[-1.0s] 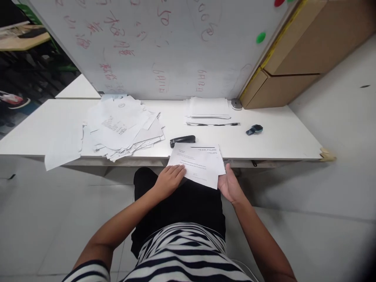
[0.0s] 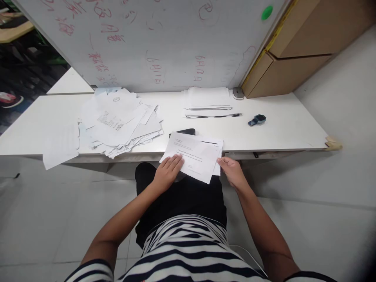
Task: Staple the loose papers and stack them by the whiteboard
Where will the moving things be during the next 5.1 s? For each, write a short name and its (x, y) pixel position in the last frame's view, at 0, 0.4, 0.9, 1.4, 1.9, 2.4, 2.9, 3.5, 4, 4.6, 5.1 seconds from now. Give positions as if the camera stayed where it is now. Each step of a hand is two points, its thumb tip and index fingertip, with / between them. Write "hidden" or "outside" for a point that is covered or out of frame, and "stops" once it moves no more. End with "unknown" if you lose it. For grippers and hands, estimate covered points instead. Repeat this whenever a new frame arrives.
white sheets with lines of printed text: (193, 157) (191, 156) (196, 156) (187, 133) (189, 138) (192, 141) (220, 149) (218, 155) (215, 156) (213, 155) (212, 155)
left hand: (176, 169)/(185, 161) (182, 170)/(189, 160) (186, 172)/(180, 154) (171, 143)/(172, 139) (174, 145)/(176, 140) (174, 146)/(176, 143) (182, 143)/(180, 129) (185, 140)/(183, 134) (185, 141)/(183, 135) (183, 140)/(187, 132) (203, 125)/(201, 112)
right hand: (217, 159)/(215, 164) (213, 162)/(207, 166) (209, 163)/(206, 162) (200, 142)/(198, 141) (199, 143)/(199, 141) (199, 146)/(200, 144) (224, 162)/(225, 162) (227, 165)/(228, 165) (225, 166)/(225, 165) (222, 164)/(223, 164) (222, 164)/(223, 166)

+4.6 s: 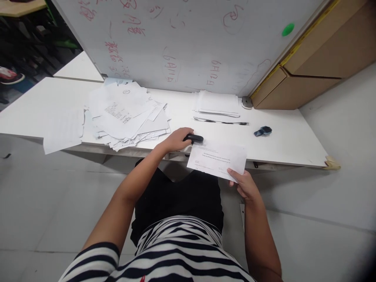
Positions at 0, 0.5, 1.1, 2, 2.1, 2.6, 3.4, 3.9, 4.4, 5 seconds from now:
black stapler: (193, 138) (185, 138) (184, 137) (193, 138) (191, 139) (192, 135) stops
white sheets with lines of printed text: (217, 160) (217, 160) (217, 160) (216, 162) (216, 164) (228, 168) (221, 164) (245, 109) (219, 103) (219, 104)
left hand: (191, 141)/(195, 134) (211, 129)/(211, 116) (209, 132)/(215, 116) (193, 137)/(194, 132) (195, 140)/(194, 134) (194, 138)/(190, 135) stops
right hand: (227, 169)/(226, 169) (227, 170)/(226, 171) (227, 170)/(226, 172) (227, 172)/(224, 174) (229, 173)/(226, 176) (241, 181)/(237, 181) (232, 175)/(230, 179) (247, 124)/(247, 124) (226, 108)/(231, 105) (208, 126)/(210, 117)

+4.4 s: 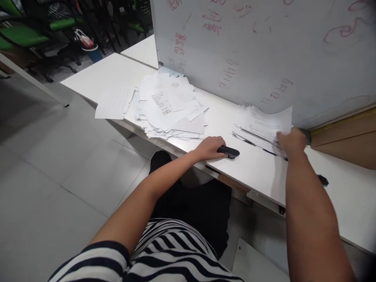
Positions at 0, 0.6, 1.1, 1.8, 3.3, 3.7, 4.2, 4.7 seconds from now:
black stapler: (227, 151) (227, 152) (232, 154) (239, 154) (241, 154) (237, 154) (238, 154) (241, 156)
white sheets with a blank face: (166, 100) (166, 100) (166, 100) (170, 94) (177, 94) (169, 97) (171, 96) (172, 93)
left hand: (227, 155)/(224, 150) (226, 155)/(223, 149) (217, 134)/(214, 135) (177, 109)/(174, 110) (166, 100)/(171, 98) (154, 111)/(156, 105) (158, 118)/(164, 114) (160, 107)/(165, 101)
right hand: (276, 133)/(283, 132) (249, 147)/(254, 138) (229, 156)/(234, 147) stops

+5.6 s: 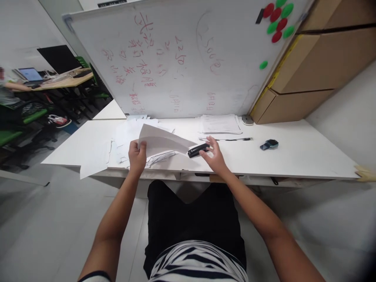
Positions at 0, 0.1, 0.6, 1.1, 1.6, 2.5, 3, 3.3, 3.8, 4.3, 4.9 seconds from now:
white sheets with a blank face: (164, 142) (160, 144) (157, 146) (193, 154) (206, 145) (200, 154) (201, 155) (201, 156) (244, 178) (236, 176) (230, 175)
left hand: (143, 142)/(142, 144) (141, 143)/(142, 147) (142, 156)/(141, 157) (171, 161)/(169, 163) (181, 152)/(177, 154) (185, 158)/(181, 147) (187, 159)/(187, 157) (189, 160)/(189, 161) (204, 152)/(201, 145) (204, 157)/(202, 152) (202, 158)/(202, 154)
right hand: (201, 152)/(208, 136) (193, 152)/(198, 137) (176, 151)/(175, 148) (213, 158)/(211, 158) (223, 150)/(224, 153) (211, 158)/(211, 155) (209, 159)/(208, 157) (210, 163)/(209, 162) (251, 186)/(252, 185) (245, 182)/(246, 181) (240, 179)/(241, 179)

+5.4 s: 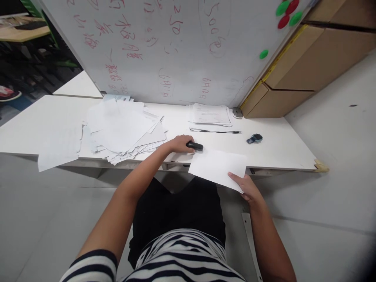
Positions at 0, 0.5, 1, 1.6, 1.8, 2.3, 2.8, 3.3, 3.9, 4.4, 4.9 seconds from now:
white sheets with a blank face: (218, 168) (214, 167) (214, 167) (213, 169) (213, 166) (218, 173) (216, 179) (215, 179) (215, 178) (215, 177) (223, 108)
left hand: (193, 151)/(193, 146) (197, 147)/(194, 145) (213, 137)/(207, 135) (212, 141)/(209, 131) (208, 130)/(207, 128) (192, 147)/(190, 138) stops
right hand: (228, 173)/(228, 172) (224, 171)/(224, 169) (223, 171)/(224, 171) (223, 171)/(223, 170) (223, 171)/(223, 170) (229, 175)/(229, 176) (229, 182)/(228, 179) (227, 183)/(226, 179) (226, 182)/(226, 180) (225, 182)/(225, 179) (228, 115)/(229, 115)

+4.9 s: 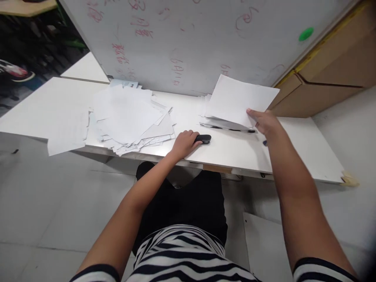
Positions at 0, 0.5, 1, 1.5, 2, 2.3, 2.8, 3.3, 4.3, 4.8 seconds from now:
white sheets with a blank face: (241, 102) (223, 107) (226, 110) stops
white sheets with a printed block: (125, 113) (125, 113) (125, 113) (125, 113) (125, 113) (126, 116) (132, 122) (128, 117) (141, 117) (170, 139)
left hand: (201, 142)/(198, 136) (201, 141)/(198, 136) (201, 142)/(198, 136) (171, 124)/(171, 120) (139, 152)/(133, 131) (132, 153)/(131, 139) (120, 132)/(125, 128) (124, 149)/(127, 136) (108, 117)/(105, 113) (152, 141)/(149, 137)
right hand: (246, 111)/(247, 111) (233, 110)/(240, 106) (227, 137)/(235, 127) (227, 138)/(237, 129) stops

